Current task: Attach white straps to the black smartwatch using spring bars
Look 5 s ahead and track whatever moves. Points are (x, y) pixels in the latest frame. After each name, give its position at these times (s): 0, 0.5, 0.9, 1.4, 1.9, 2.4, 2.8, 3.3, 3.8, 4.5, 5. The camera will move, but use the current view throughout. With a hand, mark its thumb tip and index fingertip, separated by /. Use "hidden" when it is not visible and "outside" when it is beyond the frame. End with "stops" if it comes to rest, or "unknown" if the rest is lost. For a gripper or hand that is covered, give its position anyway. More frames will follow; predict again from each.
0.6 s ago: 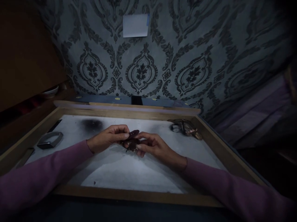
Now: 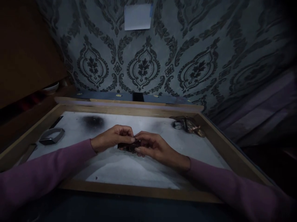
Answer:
wristwatch with dark brown strap: (129, 146) (129, 146) (133, 149) (131, 148) (130, 146) (156, 140) (197, 146) (199, 142) stops
left hand: (139, 141)/(131, 142) (135, 142)/(130, 139) (137, 147)/(130, 143) (138, 145)/(130, 142) (141, 138)/(132, 132) (141, 127)/(134, 130) (141, 136)/(134, 135) (124, 118)/(119, 119) (122, 142)/(135, 143) (123, 152)/(134, 148) (108, 153)/(128, 155)
right hand: (134, 150)/(133, 145) (134, 149)/(132, 145) (133, 150)/(133, 150) (133, 150)/(132, 150) (136, 145)/(133, 146) (165, 141)/(162, 144) (197, 143)/(203, 148) (207, 141)/(209, 150) unknown

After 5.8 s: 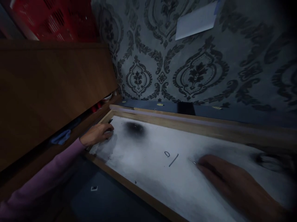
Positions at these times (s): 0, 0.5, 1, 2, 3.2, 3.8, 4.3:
black smartwatch with white straps: (120, 132) (132, 129) (194, 154) (189, 158) (179, 164) (177, 158) (185, 156)
left hand: (111, 133)/(113, 131) (135, 135)/(136, 126) (189, 155)/(196, 145) (182, 157)/(184, 148) (192, 154)/(183, 156) (190, 148)/(185, 148) (186, 145)/(189, 144)
right hand: (199, 164)/(197, 170) (199, 160)/(196, 163) (197, 154)/(202, 157) (199, 153)/(190, 146) (194, 155)/(198, 157) (185, 166)/(190, 153) (191, 165)/(195, 157)

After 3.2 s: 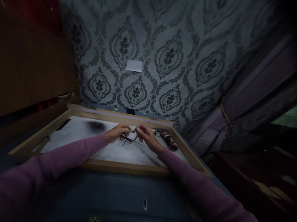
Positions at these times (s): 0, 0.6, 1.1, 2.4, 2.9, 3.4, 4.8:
black smartwatch with white straps: (129, 138) (129, 135) (134, 134) (133, 141) (133, 144) (135, 140) (134, 130)
left hand: (135, 130)/(131, 134) (134, 127)/(132, 130) (133, 127)/(133, 127) (134, 136)/(133, 136) (136, 139)/(133, 141) (139, 136)/(135, 138) (134, 123)/(131, 134)
right hand: (136, 128)/(137, 132) (132, 134)/(134, 131) (135, 133)/(136, 132) (136, 136)/(135, 137) (131, 136)/(130, 137) (140, 124)/(138, 132) (138, 125)/(135, 130)

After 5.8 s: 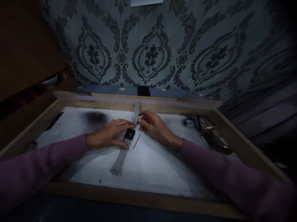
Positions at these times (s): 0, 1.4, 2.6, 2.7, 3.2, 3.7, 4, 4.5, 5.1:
black smartwatch with white straps: (130, 135) hidden (128, 137) (127, 137) (127, 138) (127, 139) stops
thin silver spring bar tool: hidden (153, 139) (150, 146) (150, 148) (148, 151) (140, 156) (136, 156) stops
right hand: (137, 120)/(137, 118) (158, 141)/(158, 142) (147, 145)/(147, 144) (147, 145)/(147, 141) (145, 149)/(152, 148) (143, 153)/(143, 158) (139, 153)/(137, 156) (138, 154)/(137, 157) (137, 155)/(135, 157)

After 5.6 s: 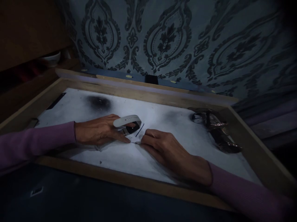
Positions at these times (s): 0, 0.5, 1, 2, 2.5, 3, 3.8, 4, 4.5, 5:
black smartwatch with white straps: (132, 127) (132, 127) (132, 127) (132, 127) (132, 127) (133, 125) (137, 126) (137, 126) (139, 127) (141, 127)
thin silver spring bar tool: (138, 144) (137, 144) (136, 143) (136, 143) (135, 143) (136, 141) (158, 126) (161, 124) (168, 121) (169, 120)
left hand: (118, 137)/(130, 144) (118, 137)/(130, 144) (119, 137)/(130, 144) (119, 137)/(128, 143) (119, 136)/(128, 143) (121, 135)/(134, 135) (131, 139)/(144, 126) (133, 139)/(144, 125) (141, 145)/(145, 126) (141, 145)/(150, 119)
right hand: (139, 142)/(137, 146) (140, 142)/(141, 149) (142, 141)/(142, 150) (139, 141)/(137, 146) (139, 140)/(137, 147) (140, 141)/(138, 146) (160, 125)/(160, 129) (162, 125)/(160, 125) (167, 121)/(163, 119) (167, 112)/(169, 121)

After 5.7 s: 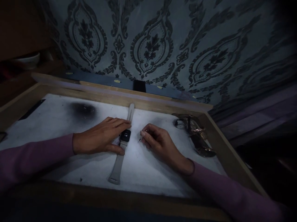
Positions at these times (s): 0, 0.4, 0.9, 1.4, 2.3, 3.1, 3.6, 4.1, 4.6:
thin silver spring bar tool: (143, 136) (138, 146) (142, 138) (142, 133) (134, 132) (128, 136) (129, 136) (130, 134) (135, 130)
left hand: (125, 155)/(135, 129) (125, 154)/(135, 129) (124, 155)/(134, 128) (125, 156)/(134, 128) (126, 156)/(135, 128) (126, 156)/(134, 128) (131, 147)/(134, 127) (130, 151)/(134, 127) (130, 151)/(135, 127)
right hand: (140, 131)/(143, 138) (137, 144)/(139, 151) (140, 136)/(143, 143) (137, 127)/(141, 135) (130, 127)/(133, 135) (126, 137)/(126, 145) (128, 135)/(128, 143) (129, 133)/(131, 141) (130, 127)/(134, 133)

